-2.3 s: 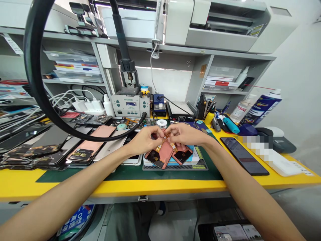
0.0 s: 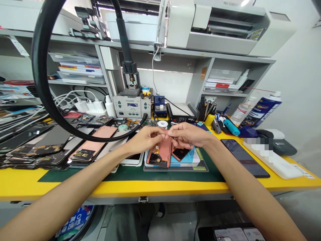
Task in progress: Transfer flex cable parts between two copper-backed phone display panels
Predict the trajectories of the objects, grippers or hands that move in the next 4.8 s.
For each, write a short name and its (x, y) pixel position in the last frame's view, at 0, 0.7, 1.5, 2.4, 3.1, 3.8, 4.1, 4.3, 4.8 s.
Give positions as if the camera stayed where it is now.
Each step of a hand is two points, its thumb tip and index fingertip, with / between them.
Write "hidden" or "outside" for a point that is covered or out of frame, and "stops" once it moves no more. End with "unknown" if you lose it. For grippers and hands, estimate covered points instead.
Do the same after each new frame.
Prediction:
right hand: (167, 134)/(168, 139) (166, 137)/(172, 146) (166, 141)/(170, 146) (166, 141)/(170, 147) (165, 140)/(169, 146) (166, 140)/(165, 144) (167, 139)/(166, 143) (167, 140)/(166, 143) (167, 139)/(169, 144)

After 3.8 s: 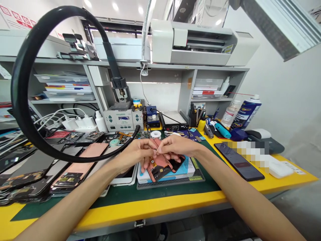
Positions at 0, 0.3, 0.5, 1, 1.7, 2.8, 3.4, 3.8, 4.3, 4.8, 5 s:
right hand: (158, 152)/(158, 156) (159, 152)/(159, 156) (159, 152)/(159, 155) (160, 151)/(162, 156) (158, 151)/(164, 157) (158, 152)/(164, 158) (159, 152)/(167, 157) stops

